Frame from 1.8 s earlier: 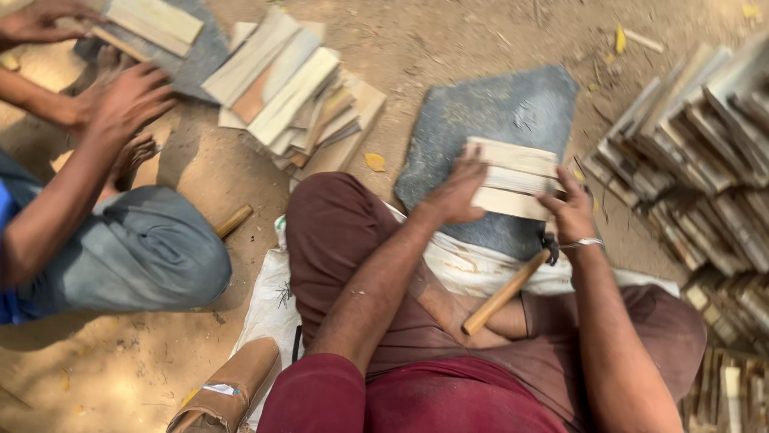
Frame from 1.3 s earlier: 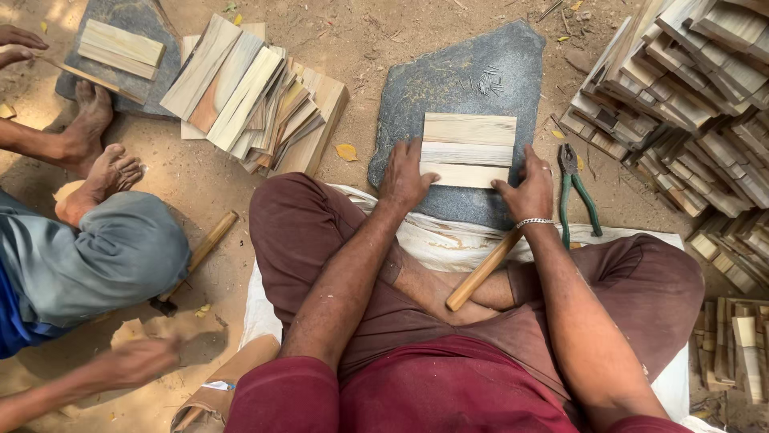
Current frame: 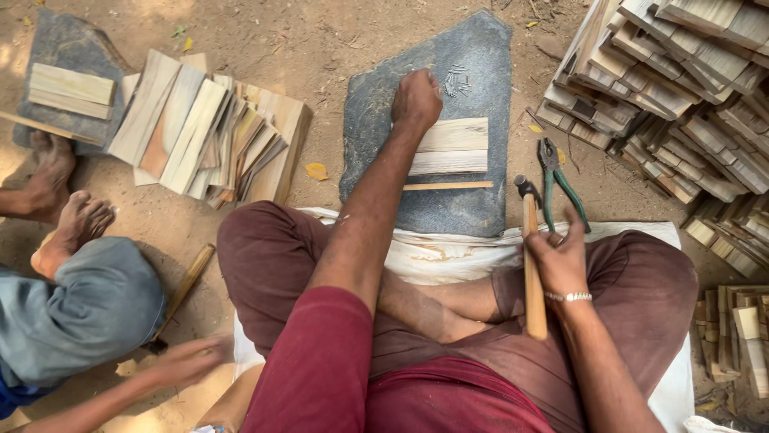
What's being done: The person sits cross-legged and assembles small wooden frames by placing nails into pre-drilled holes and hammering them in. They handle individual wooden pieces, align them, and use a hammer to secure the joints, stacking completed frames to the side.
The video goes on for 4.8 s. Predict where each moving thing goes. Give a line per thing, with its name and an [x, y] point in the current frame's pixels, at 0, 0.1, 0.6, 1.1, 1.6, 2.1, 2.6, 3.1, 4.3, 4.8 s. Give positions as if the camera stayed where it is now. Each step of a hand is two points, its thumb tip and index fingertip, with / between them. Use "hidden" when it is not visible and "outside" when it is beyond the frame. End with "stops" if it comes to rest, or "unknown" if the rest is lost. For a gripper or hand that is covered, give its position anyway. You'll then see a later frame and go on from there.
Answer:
claw hammer with wooden handle: [531, 247] [532, 249] [567, 222] [505, 220] [500, 221] [511, 211] [484, 208] [521, 198] [491, 203] [479, 206]
left hand: [438, 91]/[433, 89] [437, 92]/[435, 85] [431, 98]/[430, 88] [440, 175]/[439, 173] [440, 174]/[440, 175] [441, 176]/[443, 175] [439, 173]/[439, 173] [438, 174]/[438, 173] [438, 202]/[434, 184] [437, 208]/[436, 193]
right hand: [527, 235]/[558, 208] [522, 241]/[545, 215] [542, 228]/[555, 210] [496, 239]/[509, 218] [490, 237]/[503, 229] [494, 232]/[503, 231] [484, 232]/[499, 230] [505, 228]/[515, 226] [480, 226]/[499, 231] [471, 226]/[489, 230]

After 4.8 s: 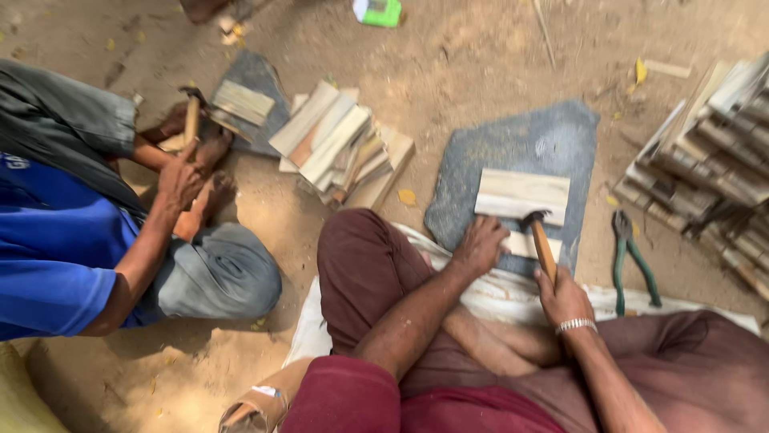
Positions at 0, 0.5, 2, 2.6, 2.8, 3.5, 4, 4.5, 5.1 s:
claw hammer with wooden handle: [546, 257] [562, 239] [557, 244] [556, 241] [555, 239] [594, 231] [609, 178] [575, 223] [612, 259]
whitish grey wooden slat: [515, 209] [515, 209] [515, 229] [515, 229] [517, 230] [522, 221] [518, 221] [519, 232] [535, 233]
cream and orange wooden slat: [521, 245] [518, 247] [518, 256] [518, 256] [517, 256] [529, 253] [527, 253] [528, 265] [536, 225]
left hand: [505, 249]/[507, 236] [496, 234]/[483, 217] [493, 243]/[479, 222] [493, 245]/[480, 222] [494, 242]/[480, 216] [501, 254]/[506, 241] [500, 248]/[507, 233] [500, 258]/[512, 239] [496, 232]/[498, 228]
right hand: [537, 271]/[554, 280] [543, 247]/[567, 229] [539, 264]/[561, 252] [539, 263]/[561, 250] [540, 260]/[560, 247] [563, 245]/[576, 247] [590, 205]/[602, 197] [592, 232]/[592, 220] [593, 270]/[627, 234]

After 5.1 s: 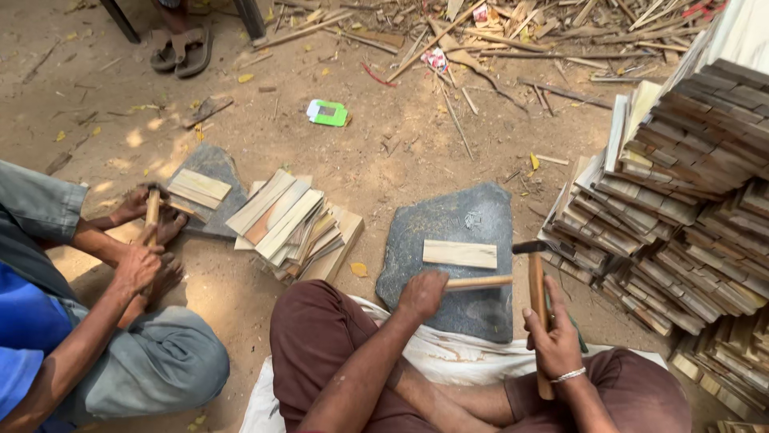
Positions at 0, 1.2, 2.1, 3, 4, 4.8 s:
claw hammer with wooden handle: [540, 307] [523, 282] [518, 294] [496, 323] [495, 320] [500, 304]
whitish grey wooden slat: [476, 289] [477, 269] [461, 298] [463, 292] [465, 284] [454, 270]
cream and orange wooden slat: [476, 281] [477, 262] [459, 280] [463, 286] [464, 291] [455, 276]
left hand: [442, 289]/[444, 285] [434, 276]/[444, 260] [433, 309]/[443, 282] [433, 288]/[439, 287] [430, 294]/[439, 284] [467, 276]/[461, 267]
right hand: [526, 318]/[548, 284] [510, 307]/[521, 279] [508, 324]/[526, 293] [500, 342]/[510, 303] [501, 351]/[503, 310] [503, 330]/[520, 292]

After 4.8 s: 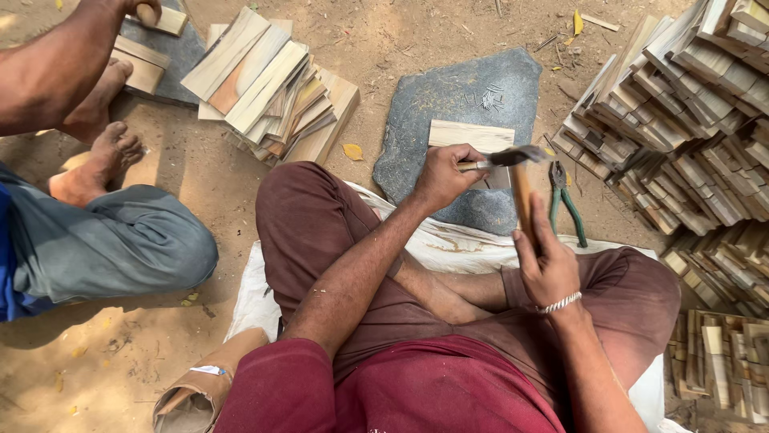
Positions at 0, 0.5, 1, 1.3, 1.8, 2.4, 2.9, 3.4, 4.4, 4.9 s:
claw hammer with wooden handle: [525, 207] [567, 197] [514, 205] [511, 204] [509, 207] [508, 205] [508, 203] [506, 215] [500, 210] [504, 206]
whitish grey wooden slat: [475, 166] [481, 170] [478, 174] [484, 175] [484, 175] [484, 175] [487, 176] [487, 185] [481, 181] [479, 178]
left hand: [487, 173]/[481, 162] [443, 168]/[445, 164] [432, 177]/[443, 166] [461, 135]/[461, 130] [479, 106]/[477, 98] [475, 165]/[476, 162] [473, 169]/[473, 171] [475, 181]/[476, 178] [468, 176]/[468, 176] [463, 175]/[469, 160]
right hand: [523, 234]/[552, 194] [545, 226]/[586, 190] [507, 229]/[527, 191] [503, 236]/[524, 195] [502, 236]/[521, 197] [501, 235]/[523, 194] [500, 232]/[521, 193] [506, 248]/[525, 207] [503, 241]/[514, 200] [501, 236]/[519, 199]

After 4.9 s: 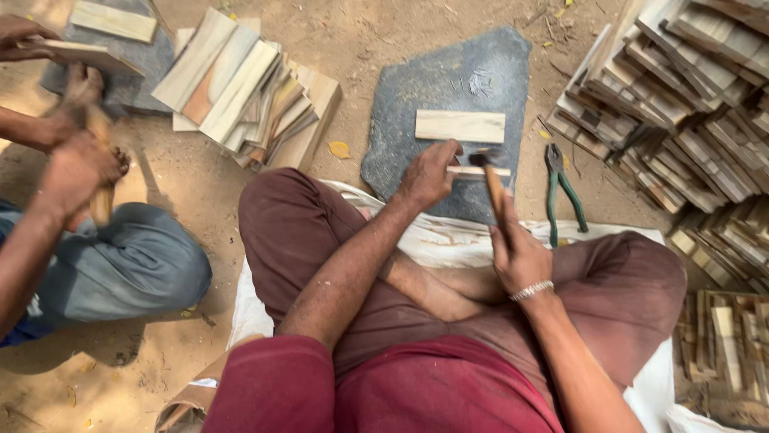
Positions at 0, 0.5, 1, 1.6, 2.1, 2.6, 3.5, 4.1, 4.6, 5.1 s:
claw hammer with wooden handle: [496, 200] [501, 198] [512, 193] [492, 167] [529, 188] [520, 197] [538, 188] [506, 78] [502, 117] [549, 174]
wide beige wooden slat: [460, 126] [460, 126] [460, 126] [460, 126] [461, 139] [459, 136] [463, 137] [458, 137] [459, 144] [476, 148]
cream and orange wooden slat: hidden [473, 175] [466, 190] [465, 184] [459, 193] [456, 189] [462, 192] [465, 191] [466, 197] [463, 191]
left hand: [453, 168]/[458, 152] [456, 174]/[458, 159] [448, 172]/[457, 149] [448, 174]/[449, 155] [430, 161]/[428, 136] [428, 163]/[418, 142] [441, 173]/[431, 138] [446, 201]/[446, 152] [446, 206]/[450, 159] [440, 161]/[424, 118]
right hand: [495, 230]/[511, 192] [501, 221]/[519, 179] [501, 222]/[524, 180] [486, 189]/[505, 158] [518, 183]/[517, 194] [511, 191]/[512, 200] [511, 190]/[518, 195] [517, 94]/[520, 89] [522, 140]/[529, 130] [527, 168]/[534, 166]

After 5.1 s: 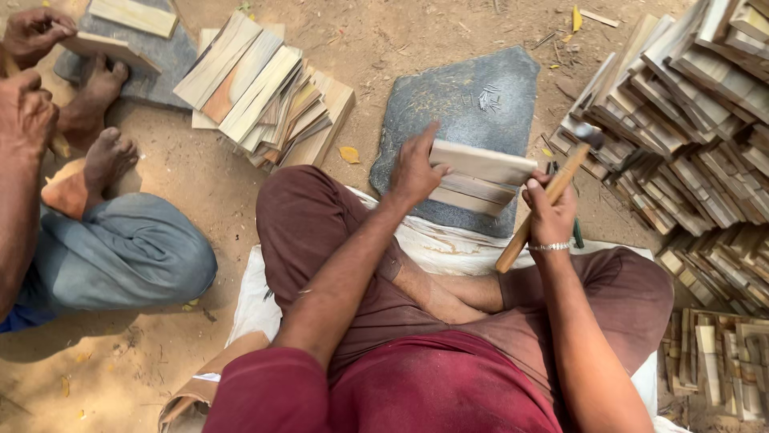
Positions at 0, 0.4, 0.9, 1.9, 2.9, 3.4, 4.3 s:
claw hammer with wooden handle: [552, 192] [562, 221] [564, 207] [565, 239] [653, 281] [643, 289] [516, 239]
wide beige wooden slat: [482, 162] [490, 188] [489, 191] [489, 187] [562, 206] [578, 215] [486, 185]
whitish grey wooden slat: [477, 186] [483, 197] [482, 200] [482, 195] [554, 213] [567, 222] [478, 194]
cream and orange wooden slat: [469, 202] [478, 203] [476, 206] [478, 201] [547, 219] [560, 229] [474, 199]
left hand: [449, 171]/[437, 129] [442, 180]/[453, 175] [438, 177]/[450, 172] [436, 188]/[449, 176] [549, 207]/[551, 199] [561, 216]/[571, 195] [432, 190]/[444, 181]
right hand: [531, 185]/[538, 184] [536, 221]/[545, 212] [550, 228]/[562, 193] [532, 252]/[566, 218] [626, 295]/[691, 268] [601, 289]/[658, 267] [499, 254]/[526, 214]

